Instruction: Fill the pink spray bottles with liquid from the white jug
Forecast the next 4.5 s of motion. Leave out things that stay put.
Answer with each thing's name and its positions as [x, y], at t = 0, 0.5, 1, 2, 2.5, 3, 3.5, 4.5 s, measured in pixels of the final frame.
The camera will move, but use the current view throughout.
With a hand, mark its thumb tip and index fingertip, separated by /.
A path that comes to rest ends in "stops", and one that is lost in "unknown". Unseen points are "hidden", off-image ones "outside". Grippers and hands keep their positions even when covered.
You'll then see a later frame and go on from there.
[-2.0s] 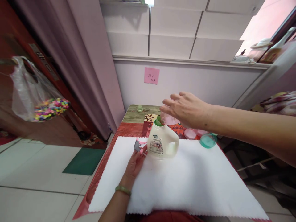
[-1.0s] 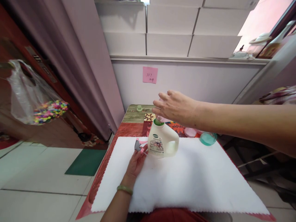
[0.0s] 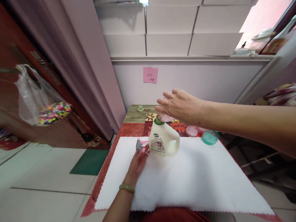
pink translucent bottle: [166, 116] [170, 115] [170, 115] [173, 113] [190, 153] [188, 154] [188, 158] [189, 165]
grey and pink spray head: [141, 146] [141, 146] [141, 146] [141, 146] [123, 135] [137, 129] [162, 134] [160, 145]
left hand: [141, 151]/[141, 148] [141, 150]/[142, 148] [141, 150]/[142, 148] [142, 150]/[142, 149] [126, 141]/[125, 137] [141, 137]/[140, 132] [168, 143]/[165, 138] [170, 153]/[161, 141]
right hand: [172, 113]/[163, 109] [181, 113]/[169, 108] [176, 110]/[164, 108] [181, 111]/[169, 105] [193, 162]/[190, 141] [193, 163]/[188, 141] [184, 168]/[193, 146] [183, 171]/[199, 165]

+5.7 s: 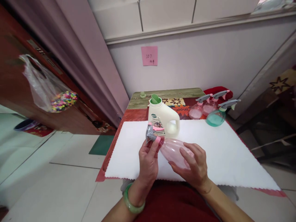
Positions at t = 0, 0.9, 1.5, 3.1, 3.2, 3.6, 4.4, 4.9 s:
pink translucent bottle: [177, 153] [172, 157] [167, 160] [139, 110] stops
grey and pink spray head: [153, 134] [151, 134] [149, 136] [146, 107] stops
green translucent bottle: [216, 118] [216, 118] [216, 118] [216, 115] [218, 116] [191, 138] [171, 176] [167, 160]
grey and pale green spray head: [229, 104] [229, 104] [229, 104] [228, 103] [233, 103] [197, 104] [151, 145] [154, 140]
left hand: [159, 139]/[158, 136] [154, 139]/[160, 137] [154, 145]/[156, 138] [128, 107]/[122, 105] [122, 109]/[117, 108] [142, 124]/[146, 122] [156, 146]/[175, 138] [171, 141]/[163, 133]
right hand: [175, 157]/[180, 150] [169, 169]/[174, 146] [167, 170]/[168, 148] [207, 117]/[223, 116] [209, 118]/[226, 116] [191, 148]/[191, 127] [188, 164]/[154, 170] [165, 171]/[163, 144]

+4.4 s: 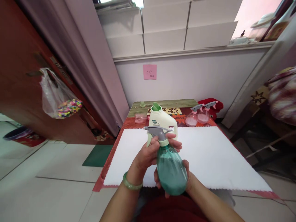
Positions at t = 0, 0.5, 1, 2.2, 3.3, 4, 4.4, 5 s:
green translucent bottle: [172, 170] [173, 158] [178, 146] [179, 104] [164, 100] [160, 97] [158, 96] [156, 96]
grey and pale green spray head: [158, 133] [160, 133] [166, 128] [129, 132] stops
left hand: [159, 142]/[174, 137] [171, 139]/[164, 134] [170, 138]/[164, 130] [126, 136]/[132, 133] [137, 139]/[140, 137] [137, 139]/[139, 140] stops
right hand: [186, 161]/[156, 168] [166, 168]/[164, 146] [165, 163]/[171, 141] [176, 123]/[183, 107] [173, 113]/[168, 97] [172, 107]/[165, 96] [170, 98]/[159, 94] [165, 95]/[158, 94]

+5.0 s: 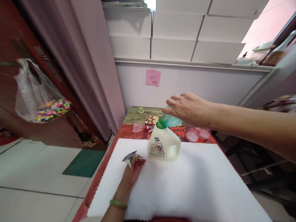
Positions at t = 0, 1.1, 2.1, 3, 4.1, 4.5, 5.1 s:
green translucent bottle: [171, 119] [174, 118] [206, 138] [193, 188] [196, 216] outside outside
grey and pale green spray head: [130, 157] [131, 157] [120, 154] [150, 163] [165, 177] [165, 168] [167, 170]
left hand: [135, 156]/[137, 156] [135, 155]/[137, 156] [123, 149]/[127, 148] [164, 162]/[160, 159] [174, 185]/[176, 175] [167, 189]/[177, 182] [170, 192]/[175, 184]
right hand: [177, 115]/[169, 112] [182, 122]/[171, 111] [200, 147]/[201, 126] [184, 200]/[192, 168] [194, 209]/[184, 189] [184, 192]/outside [186, 195]/[163, 221]

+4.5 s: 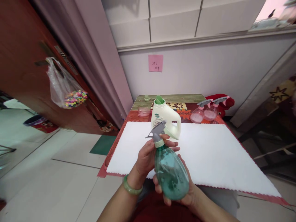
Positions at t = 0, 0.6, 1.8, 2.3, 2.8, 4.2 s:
green translucent bottle: [171, 173] [170, 172] [139, 123] [143, 117] [144, 111] [142, 111]
grey and pale green spray head: [158, 132] [161, 134] [151, 118] [154, 119] [153, 115] hidden
pink translucent bottle: [197, 116] [197, 116] [197, 116] [197, 116] [197, 116] [185, 139]
grey and pink spray head: [204, 103] [204, 103] [204, 103] [204, 103] [204, 103] [183, 99]
left hand: [155, 142]/[166, 139] [157, 143]/[165, 143] [141, 127]/[136, 120] [144, 122]/[140, 112] [143, 116]/[141, 106] [173, 116]/[177, 111]
right hand: [177, 153]/[155, 172] [178, 155]/[157, 170] [165, 161]/[164, 167] unknown

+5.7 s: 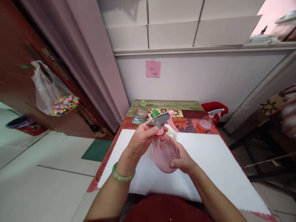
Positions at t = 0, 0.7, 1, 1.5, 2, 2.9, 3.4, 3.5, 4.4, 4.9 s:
pink translucent bottle: [166, 153] [169, 148] [179, 140] [175, 119] [170, 115] [162, 111] [158, 110] [158, 109] [159, 109] [170, 108]
grey and pink spray head: [161, 120] [140, 110] [107, 111] [123, 141] [127, 141] stops
left hand: [160, 127]/[163, 125] [141, 116]/[140, 114] [106, 118]/[111, 115] [125, 143]/[125, 140] [127, 143]/[128, 143] [128, 143]/[129, 141] [128, 143]/[129, 141] [128, 143]/[129, 141] [129, 143]/[130, 141] [127, 142]/[129, 141]
right hand: [170, 166]/[159, 139] [162, 161]/[167, 136] [172, 150]/[178, 129] [174, 128]/[175, 110] [172, 125]/[170, 107] [162, 113]/[161, 107] [157, 106]/[155, 107] [157, 105]/[155, 106] [155, 103]/[153, 103] [167, 114]/[165, 102]

